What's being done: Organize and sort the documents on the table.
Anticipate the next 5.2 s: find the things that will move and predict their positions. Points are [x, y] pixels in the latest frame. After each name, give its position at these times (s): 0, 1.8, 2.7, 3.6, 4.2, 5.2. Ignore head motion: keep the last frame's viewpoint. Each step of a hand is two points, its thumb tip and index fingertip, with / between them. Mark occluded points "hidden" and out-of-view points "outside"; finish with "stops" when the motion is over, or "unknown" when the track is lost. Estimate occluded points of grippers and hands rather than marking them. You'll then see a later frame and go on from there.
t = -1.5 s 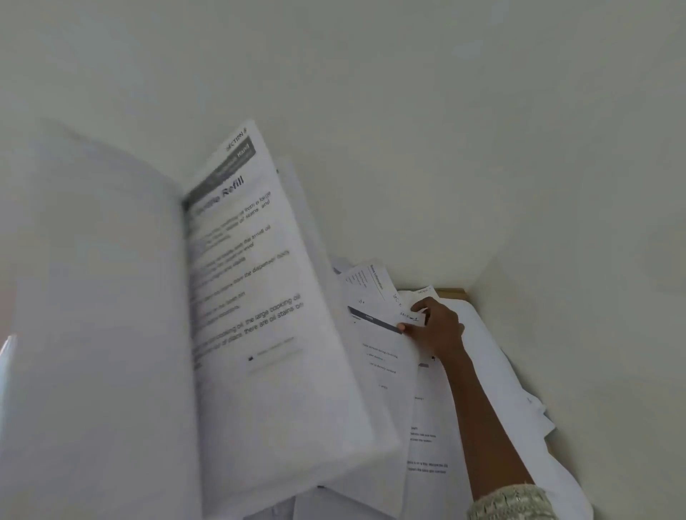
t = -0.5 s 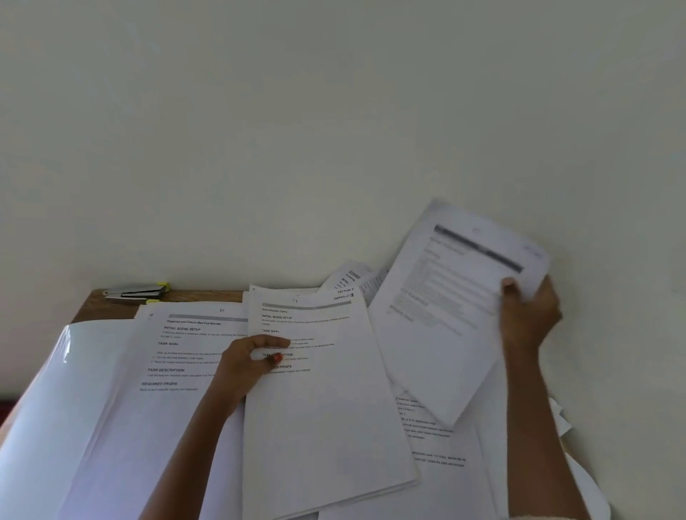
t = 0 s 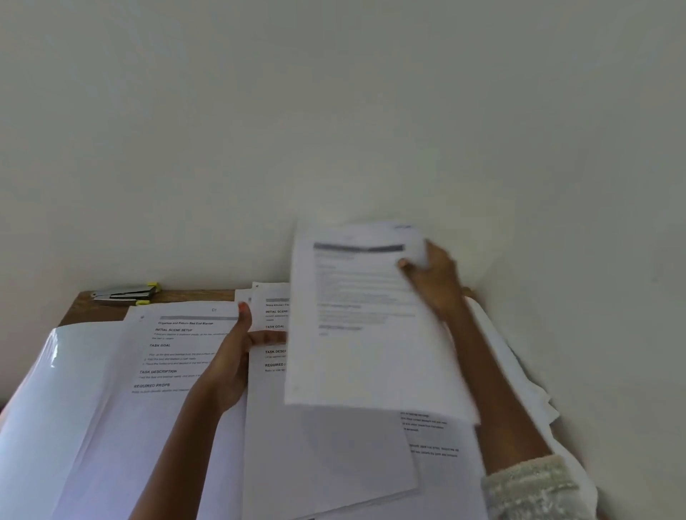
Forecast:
stack of printed documents: [322, 434] [279, 396] [284, 411] [286, 422] [307, 398] [348, 260]
sheet with photos: hidden [421, 299] [407, 307] [351, 332] hidden hidden
left hand: [247, 304]/[290, 337] [244, 356]/[249, 336] [234, 374]/[236, 362] [239, 357]/[253, 339] [272, 354]/[265, 312] [306, 271]/[302, 230]
right hand: [402, 261]/[411, 244] [443, 307]/[455, 298] [435, 284]/[441, 272] [371, 323]/[377, 311] [383, 328]/[356, 332] [408, 260]/[470, 205]

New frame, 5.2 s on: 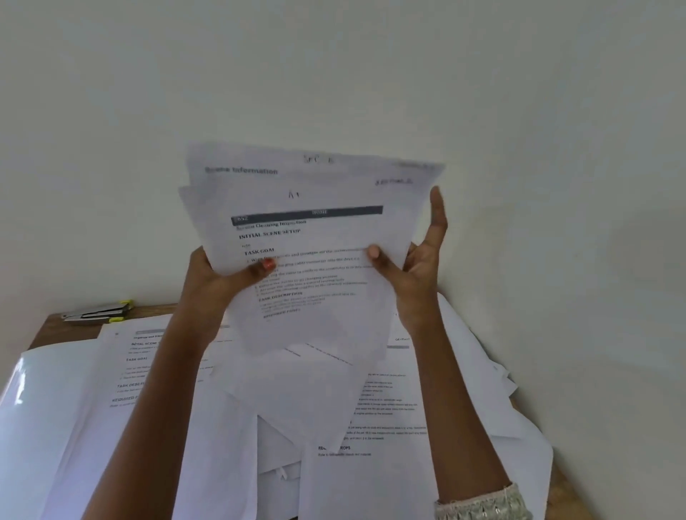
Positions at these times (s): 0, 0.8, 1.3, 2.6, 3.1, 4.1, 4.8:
stack of printed documents: [311, 257] [290, 290] [188, 366] [259, 380] [290, 377] [249, 374] [255, 399]
printed sheet with grey header: hidden hidden [327, 351] [339, 327] [292, 372] hidden hidden
printed sheet with grey header: [375, 434] [375, 434] [375, 434] [375, 434] [375, 434] [381, 432] [313, 370]
left hand: [272, 268]/[267, 232] [266, 291]/[254, 275] [157, 344]/[160, 329] [242, 343]/[248, 340] [228, 315]/[250, 324] [216, 349]/[221, 333] [212, 318]/[233, 328]
right hand: [366, 254]/[415, 203] [322, 302]/[334, 287] [362, 346]/[393, 345] [378, 309]/[379, 303] [333, 336]/[339, 325] [403, 361]/[422, 353] [335, 326]/[345, 314]

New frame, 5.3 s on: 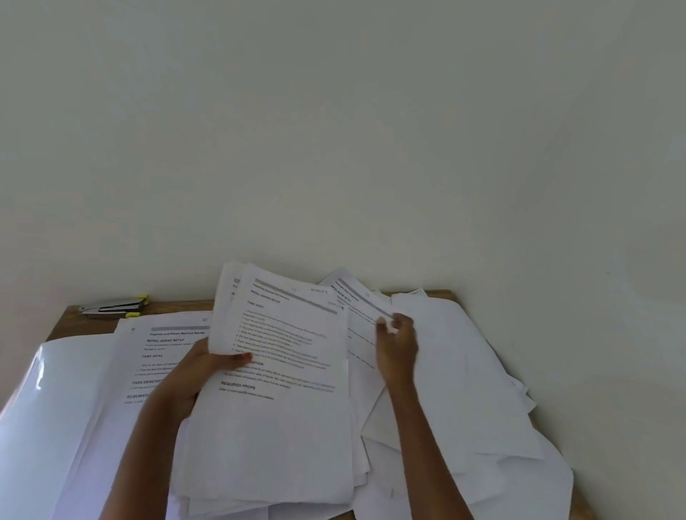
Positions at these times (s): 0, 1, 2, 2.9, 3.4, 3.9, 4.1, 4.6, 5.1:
stack of printed documents: [273, 391] [255, 389] [293, 405] [235, 390] [198, 395] [219, 444] [249, 423] [272, 390] [286, 402]
printed sheet with grey header: [362, 338] [350, 352] [299, 402] hidden hidden hidden hidden hidden hidden
printed sheet with grey header: hidden hidden hidden [374, 378] [388, 325] [287, 366] [256, 405] hidden hidden
left hand: [260, 373]/[259, 342] [225, 369]/[224, 352] [240, 327]/[258, 337] [199, 370]/[206, 348] [158, 377]/[167, 358] [200, 349]/[211, 351] [221, 362]/[222, 350] [246, 365]/[249, 335] [254, 377]/[252, 359]
right hand: [378, 321]/[391, 318] [360, 346]/[372, 330] [333, 337]/[343, 323] [382, 365]/[400, 317] [443, 287]/[441, 291] [347, 365]/[344, 380] [315, 372]/[320, 389] [389, 366]/[424, 344] [376, 397]/[385, 341]

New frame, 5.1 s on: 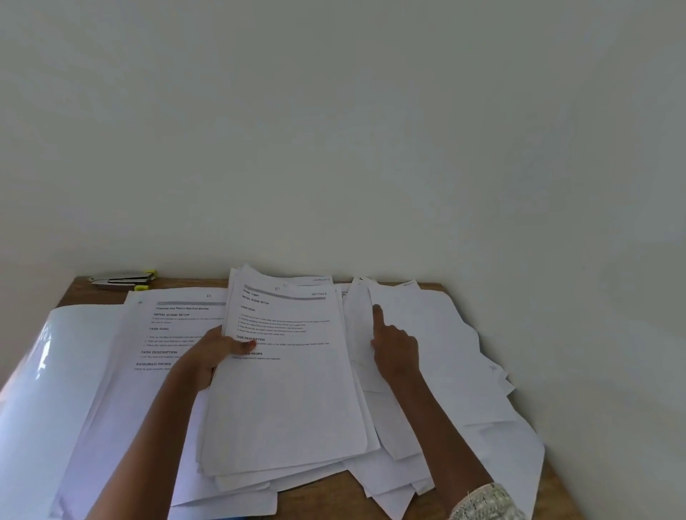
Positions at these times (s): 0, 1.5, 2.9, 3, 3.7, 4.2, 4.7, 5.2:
stack of printed documents: [287, 375] [245, 393] [279, 384] [287, 379] [281, 375] stops
printed sheet with grey header: [377, 370] [324, 358] [283, 376] hidden hidden hidden hidden hidden
sheet with two black bands: hidden hidden hidden hidden [390, 367] [390, 367] [389, 367] [414, 258]
right hand: [371, 375]/[381, 325] [356, 334]/[367, 307] [297, 324]/[306, 307] [343, 328]/[353, 299] [371, 371]/[377, 326] [357, 390]/[362, 331] [380, 394]/[355, 351] [473, 237]/[477, 204]

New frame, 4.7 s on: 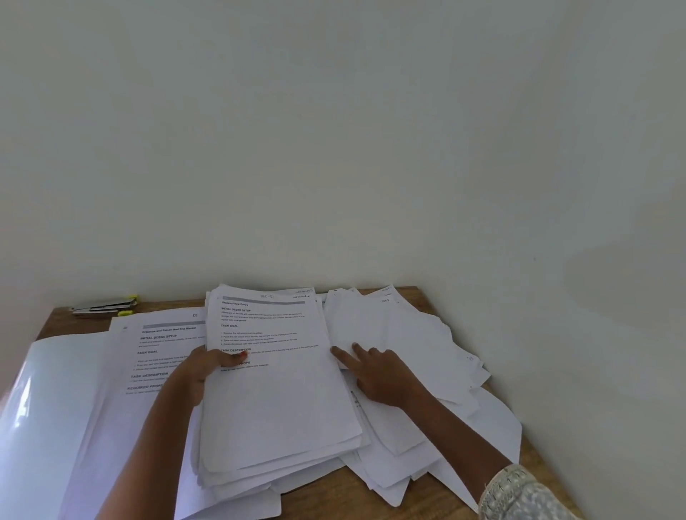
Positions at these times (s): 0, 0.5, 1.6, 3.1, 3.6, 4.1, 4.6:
stack of printed documents: [273, 384] [274, 384] [277, 392] [235, 385] [280, 391] [275, 389] [275, 391]
sheet with two black bands: [375, 365] [390, 260] [279, 382] hidden hidden hidden hidden
printed sheet with grey header: hidden hidden [402, 343] [298, 384] [292, 377] hidden hidden
printed sheet with grey header: hidden hidden hidden [407, 359] [407, 359] [394, 362] [390, 357]
left hand: [250, 361]/[241, 350] [251, 363]/[243, 350] [252, 358]/[244, 346] [253, 337]/[246, 346] [257, 351]/[247, 346] [249, 358]/[247, 348] [250, 354]/[243, 349]
right hand: [369, 394]/[342, 355] [438, 238]/[439, 210] [339, 332]/[340, 324] [352, 310]/[326, 324] [309, 325]/[312, 318] [347, 371]/[371, 329] [325, 365]/[324, 347]

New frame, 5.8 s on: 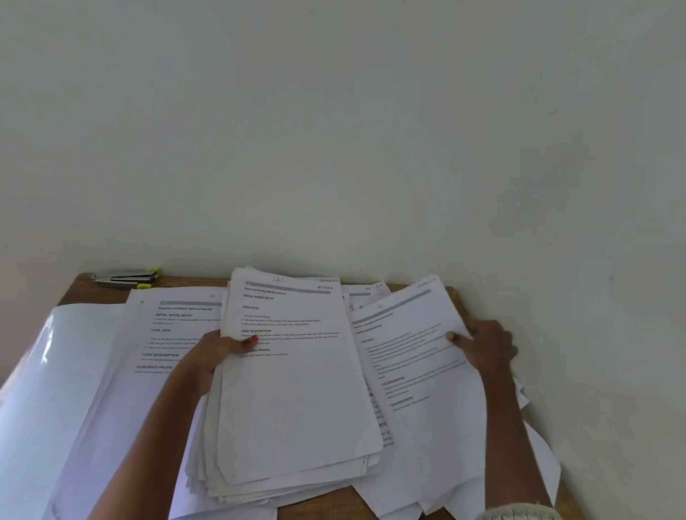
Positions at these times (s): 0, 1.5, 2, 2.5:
printed sheet with grey header: [427, 381] [290, 380] hidden hidden
printed sheet with grey header: hidden [379, 311] [283, 382] [284, 379]
right hand: [449, 334]/[465, 330] [390, 305]/[389, 302] [327, 324]/[339, 320] [412, 354]/[430, 350]

